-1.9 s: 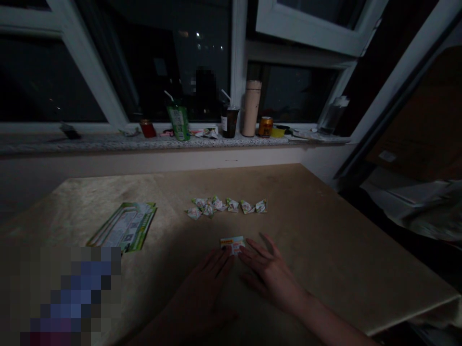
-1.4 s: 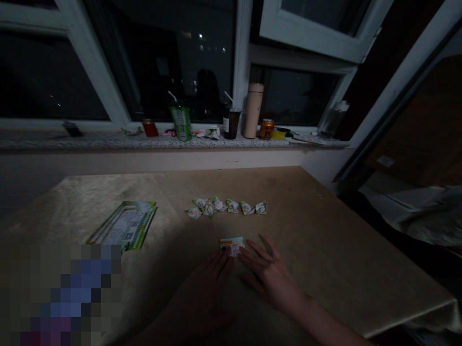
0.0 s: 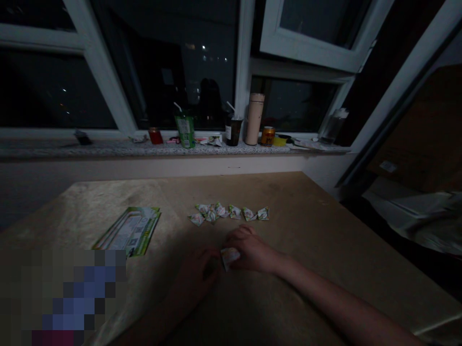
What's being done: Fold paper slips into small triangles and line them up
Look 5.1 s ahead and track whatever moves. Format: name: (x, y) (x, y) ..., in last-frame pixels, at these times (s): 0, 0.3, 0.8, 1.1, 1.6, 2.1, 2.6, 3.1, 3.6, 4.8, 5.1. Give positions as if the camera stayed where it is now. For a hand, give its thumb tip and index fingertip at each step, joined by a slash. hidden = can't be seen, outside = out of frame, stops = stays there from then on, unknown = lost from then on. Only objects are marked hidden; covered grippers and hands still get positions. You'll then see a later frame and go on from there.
left hand: (215, 269)/(221, 261) (216, 268)/(224, 251) (215, 263)/(223, 257) (217, 272)/(223, 257) (223, 310)/(233, 265) (225, 320)/(237, 272) (224, 325)/(235, 270) (225, 322)/(236, 270) (226, 324)/(237, 271) (232, 338)/(239, 271) (232, 338)/(237, 271)
right hand: (230, 268)/(223, 250) (233, 267)/(223, 251) (231, 262)/(231, 260) (238, 283)/(236, 276) (244, 289)/(238, 279) (242, 265)/(249, 264) (239, 257)/(246, 261) (238, 257)/(248, 261) (238, 257)/(248, 261) (242, 255)/(245, 253) (246, 301)/(236, 270)

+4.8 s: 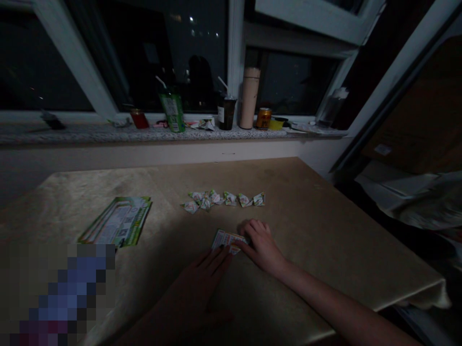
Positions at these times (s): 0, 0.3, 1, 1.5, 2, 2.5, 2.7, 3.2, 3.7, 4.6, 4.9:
left hand: (229, 318)/(235, 257) (229, 318)/(233, 256) (224, 322)/(230, 264) (226, 320)/(232, 262) (232, 332)/(236, 261) (235, 332)/(234, 260) (235, 330)/(238, 258) (234, 328)/(238, 255) (233, 325)/(238, 256) (226, 312)/(238, 256) (224, 302)/(236, 254)
right hand: (237, 241)/(241, 239) (242, 284)/(232, 256) (240, 286)/(232, 257) (235, 278)/(229, 257) (240, 276)/(230, 256) (250, 275)/(240, 253) (249, 273)/(239, 253) (247, 282)/(237, 252) (247, 275)/(240, 248) (247, 262)/(239, 252) (249, 256)/(239, 253)

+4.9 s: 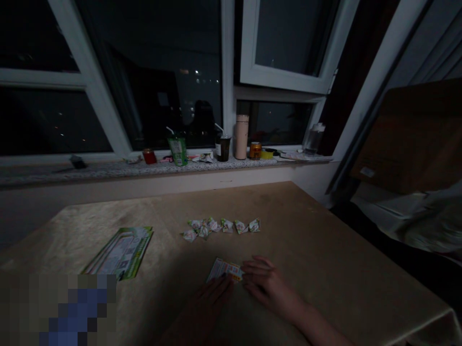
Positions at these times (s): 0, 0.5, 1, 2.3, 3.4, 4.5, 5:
printed paper slip: (226, 270) (226, 275) (227, 278) (226, 279) (223, 270) stops
left hand: (222, 345)/(235, 286) (218, 298)/(229, 286) (218, 285)/(226, 281) (215, 302)/(225, 269) (213, 314)/(226, 276) outside/(232, 289) unknown
right hand: (246, 287)/(237, 283) (242, 288)/(229, 281) (230, 283)/(226, 281) (229, 306)/(228, 278) (229, 274)/(230, 277) (230, 264)/(233, 267) (231, 264)/(233, 268)

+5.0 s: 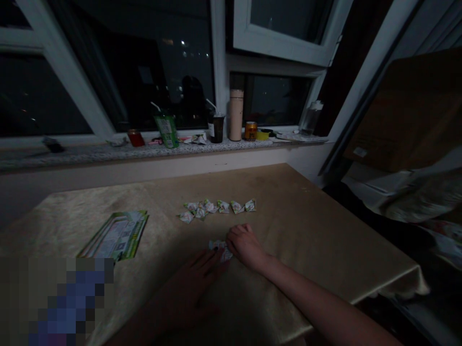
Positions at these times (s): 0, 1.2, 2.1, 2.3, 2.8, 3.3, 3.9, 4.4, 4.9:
right hand: (227, 242)/(230, 245) (236, 259)/(226, 245) (235, 286)/(227, 259) (236, 288)/(223, 264) (235, 292)/(225, 264) (235, 281)/(225, 259) (236, 280)/(228, 259) (238, 277)/(230, 257) (242, 270)/(234, 249)

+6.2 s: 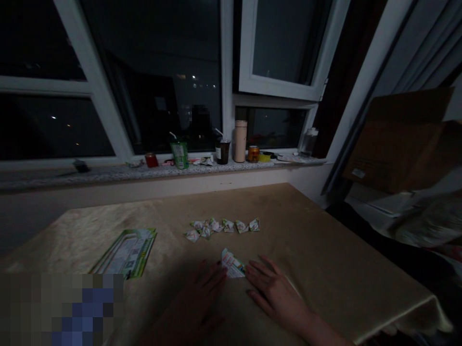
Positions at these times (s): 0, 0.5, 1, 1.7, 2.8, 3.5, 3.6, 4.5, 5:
printed paper slip: (232, 264) (233, 270) (235, 274) (232, 278) (232, 274) (227, 280) (228, 280) (230, 275) (225, 268)
left hand: (220, 316)/(231, 279) (220, 296)/(227, 270) (221, 283)/(232, 268) (224, 290)/(231, 277) (223, 282)/(229, 278) (217, 280)/(230, 274) (216, 280)/(231, 272) (221, 303)/(232, 277) (220, 302)/(230, 274)
right hand: (250, 293)/(240, 276) (247, 317)/(237, 307) (240, 332)/(223, 305) (241, 293)/(230, 279) (227, 292)/(228, 281) (227, 272)/(231, 274) (227, 272)/(231, 273) (229, 268)/(231, 266) (234, 309)/(224, 275)

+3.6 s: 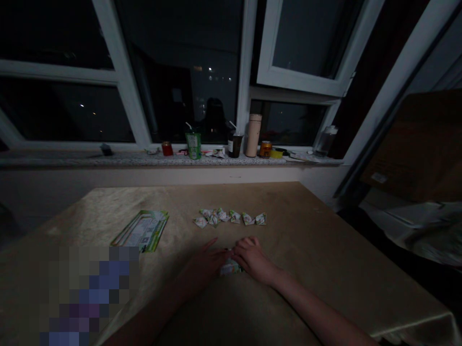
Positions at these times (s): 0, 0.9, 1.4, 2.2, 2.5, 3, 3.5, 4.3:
printed paper slip: (231, 265) (234, 261) (230, 254) (230, 251) stops
left hand: (221, 264)/(235, 259) (224, 284)/(236, 263) (223, 283)/(234, 260) (234, 299)/(230, 262) (236, 297)/(232, 259) stops
right hand: (231, 258)/(235, 260) (233, 255)/(235, 253) (235, 291)/(228, 260) (235, 292)/(228, 258) (236, 291)/(229, 257) (237, 297)/(228, 258) (236, 290)/(229, 257) (233, 288)/(233, 255)

